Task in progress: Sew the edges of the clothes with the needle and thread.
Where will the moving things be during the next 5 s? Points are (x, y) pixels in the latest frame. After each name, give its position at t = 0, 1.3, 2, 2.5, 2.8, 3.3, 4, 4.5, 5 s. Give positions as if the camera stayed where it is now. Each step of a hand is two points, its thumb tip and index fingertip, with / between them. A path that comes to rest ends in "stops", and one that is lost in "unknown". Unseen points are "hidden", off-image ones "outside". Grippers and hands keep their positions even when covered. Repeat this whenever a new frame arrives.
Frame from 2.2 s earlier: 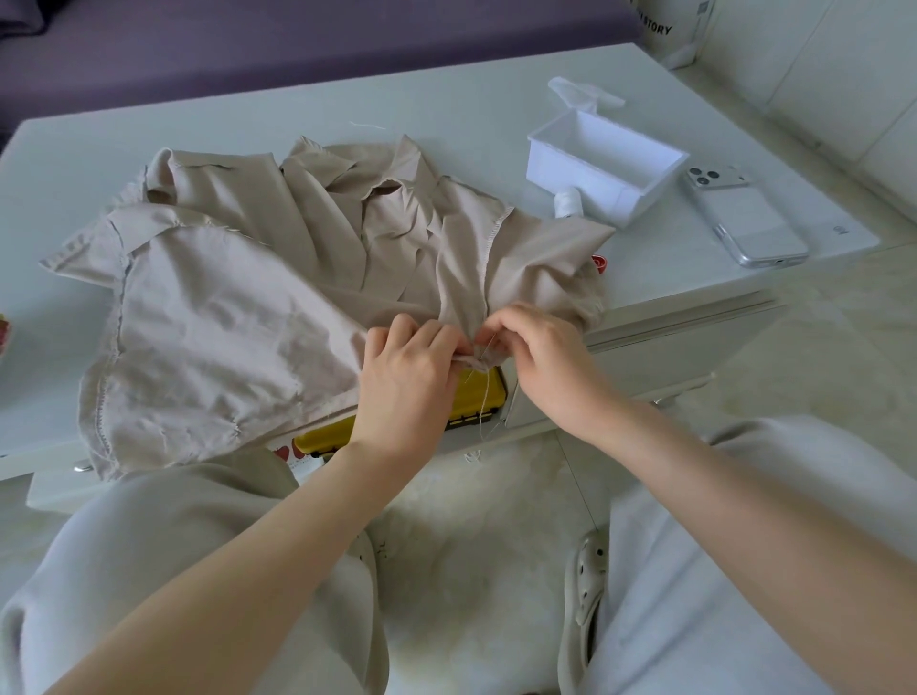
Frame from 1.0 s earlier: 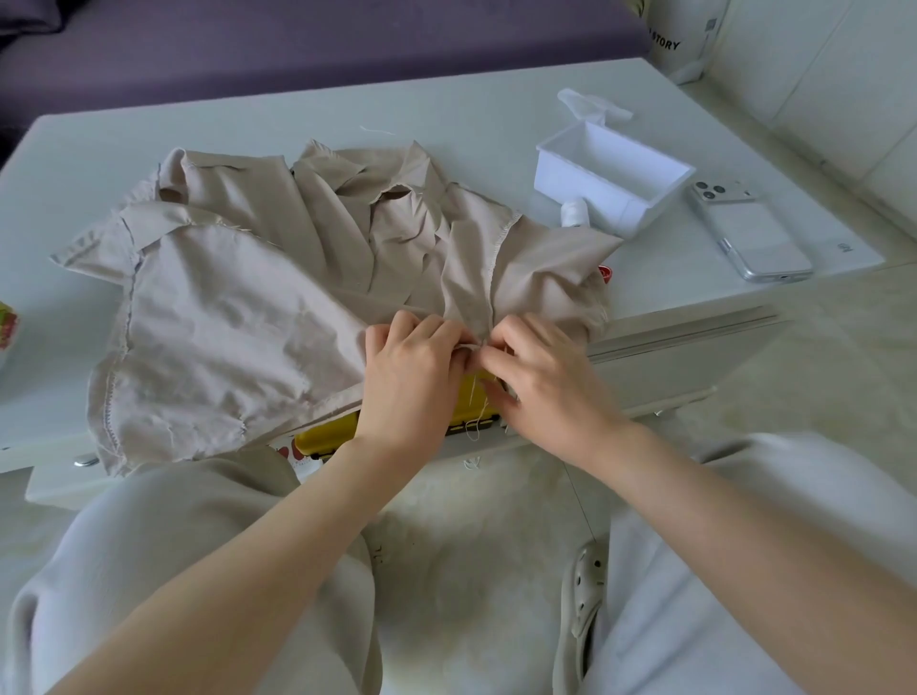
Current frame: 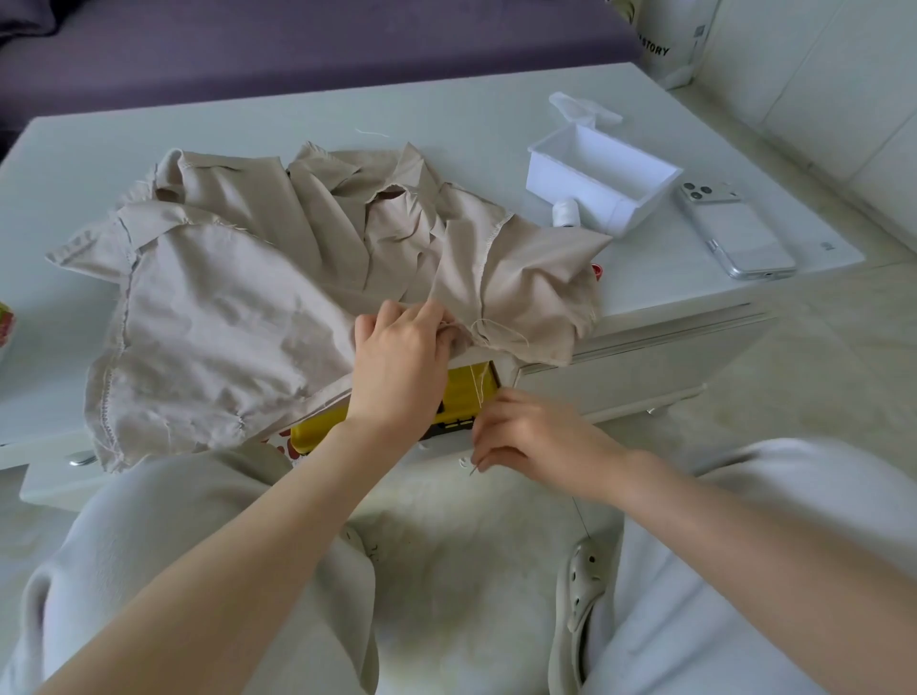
sewing needle with white thread: (471, 467) (467, 352) (483, 426) (472, 347) (473, 373) (479, 440) (478, 331) (493, 321) (503, 326)
left hand: (433, 324)/(439, 337) (436, 319)/(441, 333) (434, 306)/(437, 321) (448, 313)/(455, 326) (449, 315)/(450, 335) (445, 311)/(444, 330) (439, 336)/(436, 316) (479, 337)/(438, 352) (450, 324)/(458, 324)
right hand: (477, 460)/(475, 464) (461, 356)/(466, 359) (487, 433)/(479, 430) (466, 348)/(466, 347) (464, 367)/(469, 382) (480, 434)/(481, 440) (471, 333)/(476, 337) (490, 322)/(493, 330) (497, 327)/(502, 336)

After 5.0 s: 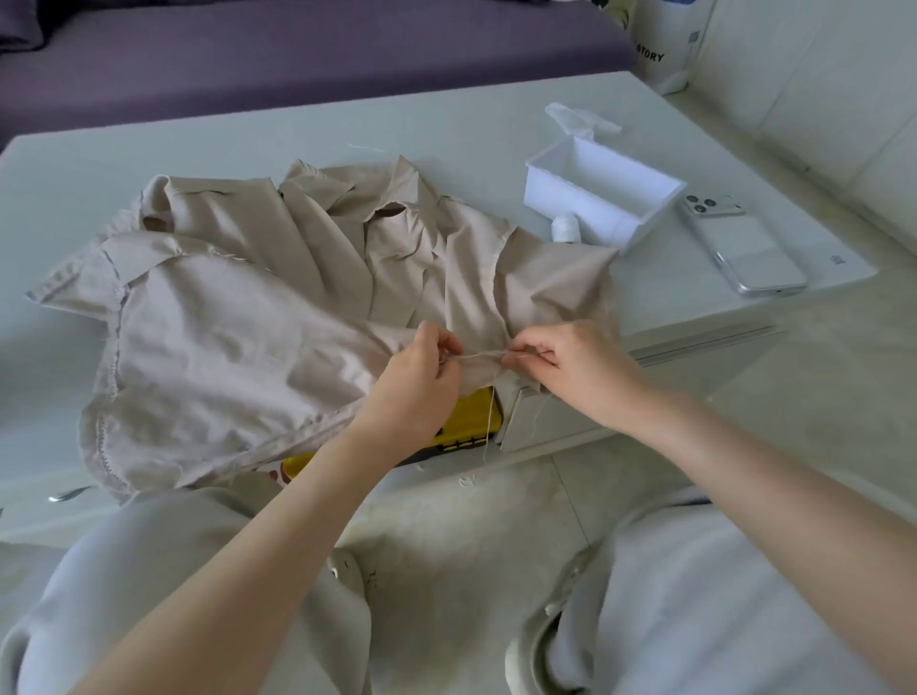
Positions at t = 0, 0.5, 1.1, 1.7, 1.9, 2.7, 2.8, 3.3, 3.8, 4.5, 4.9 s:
sewing needle with white thread: (506, 353) (537, 303) (495, 359) (495, 355) (493, 351) (473, 348) (472, 348) (484, 343) (408, 265) (441, 304) (478, 335)
left hand: (450, 351)/(458, 350) (474, 338)/(469, 352) (465, 337)/(468, 341) (473, 340)/(471, 347) (483, 347)/(485, 359) (461, 327)/(474, 340) (448, 319)/(462, 336) (481, 328)/(484, 344) (424, 296)/(432, 314) (451, 334)/(454, 342) (474, 356)/(476, 363)
right hand: (500, 354)/(504, 362) (533, 309)/(531, 292) (504, 362)/(503, 369) (499, 357)/(500, 359) (495, 353)/(495, 357) (476, 354)/(473, 360) (478, 358)/(473, 365) (483, 350)/(482, 366) (457, 493)/(466, 488) (500, 357)/(486, 338) (477, 330)/(471, 337)

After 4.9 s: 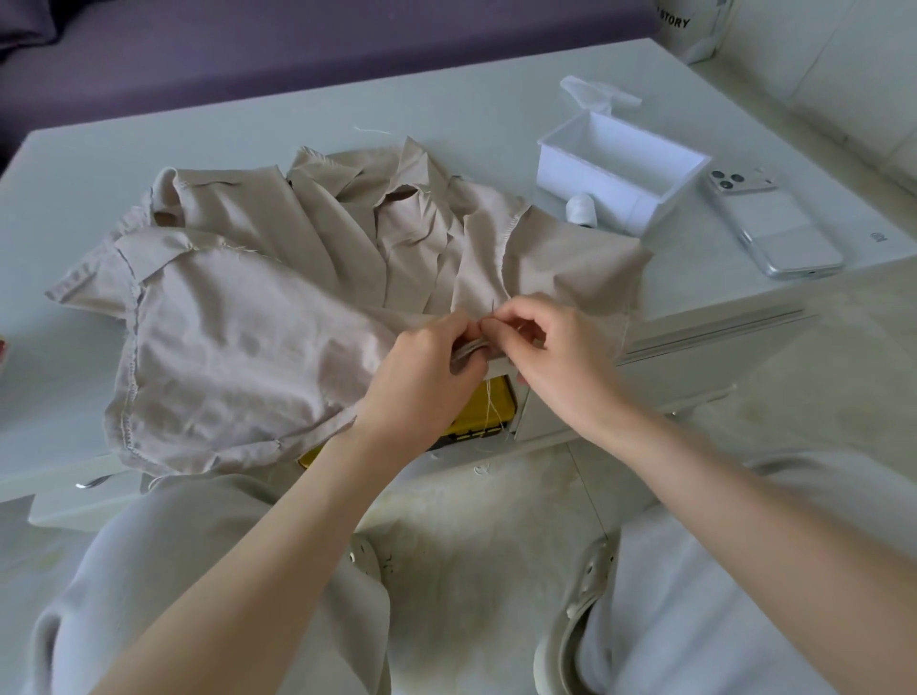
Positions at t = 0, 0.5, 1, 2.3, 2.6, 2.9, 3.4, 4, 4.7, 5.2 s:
beige shirt: (340, 292) (340, 295) (340, 297) (347, 302) (347, 303) (347, 303) (350, 303) (347, 303) stops
sewing needle with white thread: (483, 324) (545, 274) (547, 281) (496, 308) (502, 323) (508, 324) (518, 320) (542, 295) (500, 378) (549, 335)
left hand: (480, 346)/(481, 353) (508, 391)/(503, 350) (474, 299)/(486, 331) (368, 362)/(358, 368) (346, 414)/(394, 397) (342, 403)/(380, 401) (351, 357)/(379, 376) (479, 457)/(444, 490) (401, 350)/(420, 353) (530, 424)/(515, 333)
right hand: (482, 319)/(476, 326) (533, 283)/(520, 294) (551, 289)/(529, 296) (505, 309)/(480, 328) (510, 322)/(493, 335) (516, 323)/(509, 332) (526, 320)/(517, 331) (563, 307)/(538, 299) (508, 374)/(492, 388) (548, 339)/(530, 356)

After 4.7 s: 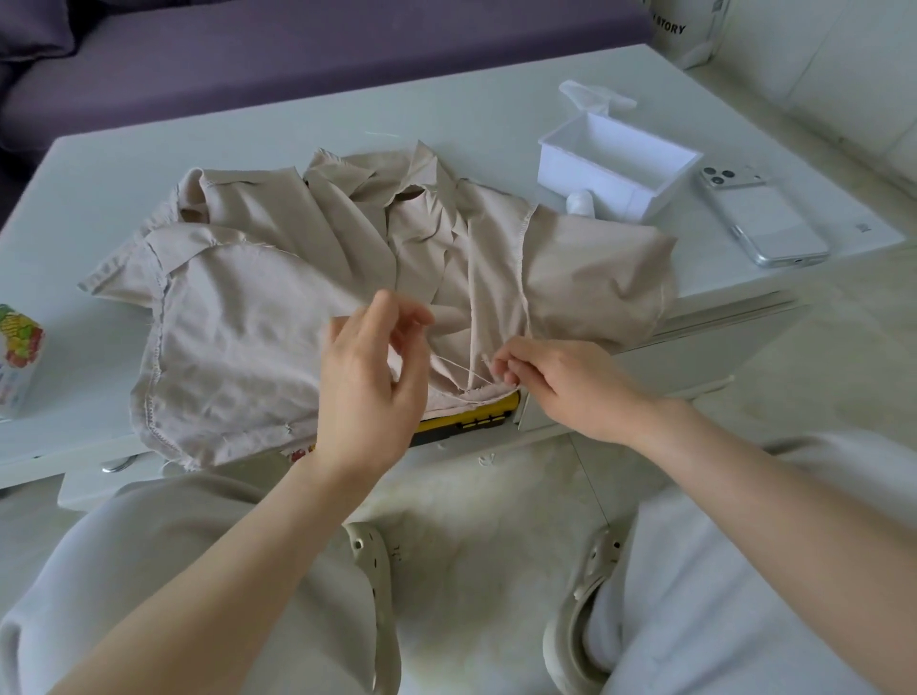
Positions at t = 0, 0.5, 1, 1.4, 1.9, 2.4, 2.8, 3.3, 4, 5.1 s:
sewing needle with white thread: (504, 360) (550, 314) (664, 283) (659, 300) (538, 358) (493, 382) (509, 389) (500, 369) (510, 377) (515, 376)
left hand: (415, 327)/(432, 330) (534, 399)/(519, 316) (589, 481)/(583, 495) (556, 554)/(548, 561) (436, 404)/(450, 385) (486, 449)/(471, 463) (453, 431)/(454, 399) (478, 400)/(464, 383) (486, 372)/(479, 380) (460, 372)/(463, 390)
right hand: (512, 356)/(498, 369) (549, 318)/(533, 334) (654, 301)/(635, 290) (658, 310)/(637, 311) (548, 362)/(552, 356) (498, 399)/(496, 402) (498, 376)/(521, 400) (498, 364)/(532, 383) (510, 364)/(520, 396) (525, 369)/(521, 373)

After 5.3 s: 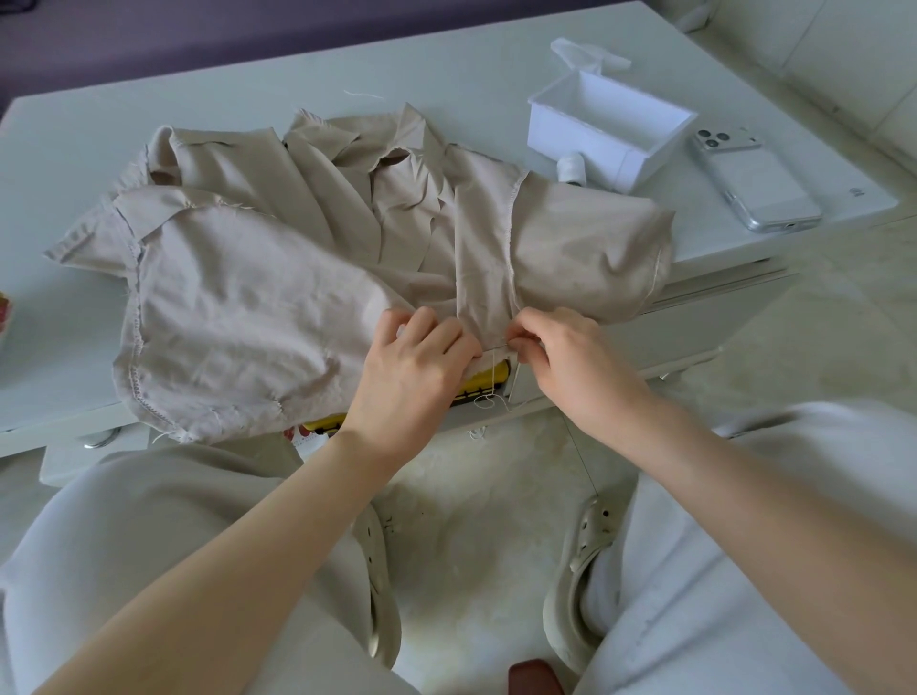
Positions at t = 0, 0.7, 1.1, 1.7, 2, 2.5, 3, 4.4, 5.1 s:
sewing needle with white thread: (504, 344) (490, 345) (489, 329) (486, 331) (505, 322) (537, 277) (520, 296) (469, 347) (461, 464)
left hand: (452, 338)/(453, 355) (468, 324)/(457, 342) (485, 329)/(474, 333) (476, 346)/(481, 343) (478, 341)/(484, 343) (477, 339)/(476, 344) (475, 344)/(473, 341) (466, 330)/(468, 336) (458, 323)/(461, 338)
right hand: (517, 338)/(512, 343) (519, 354)/(504, 360) (511, 323)/(493, 332) (487, 328)/(492, 310) (502, 307)/(506, 296) (541, 270)/(545, 264) (522, 282)/(535, 276) (480, 338)/(479, 336) (461, 440)/(460, 445)

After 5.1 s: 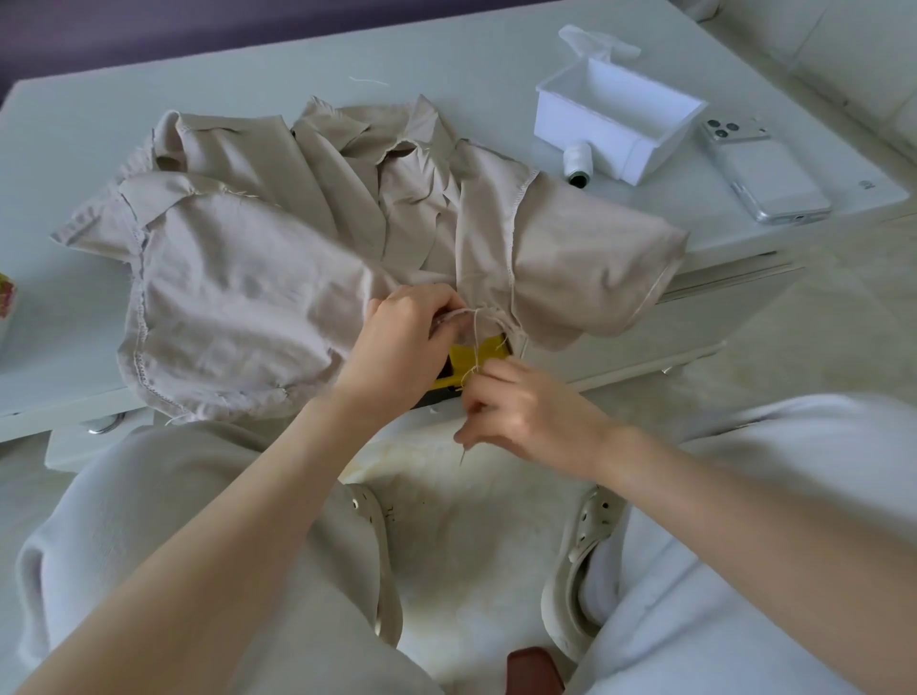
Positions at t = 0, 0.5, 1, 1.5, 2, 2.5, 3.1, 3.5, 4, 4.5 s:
sewing needle with white thread: (463, 453) (497, 488) (555, 438) (498, 321) (520, 299) (542, 293) (492, 327) (478, 367) (476, 390) (480, 337)
left hand: (462, 312)/(464, 327) (464, 305)/(470, 323) (472, 302)/(476, 324) (470, 311)/(471, 329) (468, 314)/(469, 331) (472, 321)/(470, 338) (464, 306)/(455, 328) (465, 304)/(457, 328) (460, 290)/(463, 316) (461, 295)/(458, 319)
right hand: (463, 429)/(463, 434) (514, 469)/(498, 478) (558, 441)/(550, 427) (500, 342)/(500, 315) (519, 299)/(519, 303) (542, 292)/(544, 299) (487, 325)/(500, 339) (473, 363)/(474, 378) (475, 393)/(464, 376) (473, 340)/(485, 363)

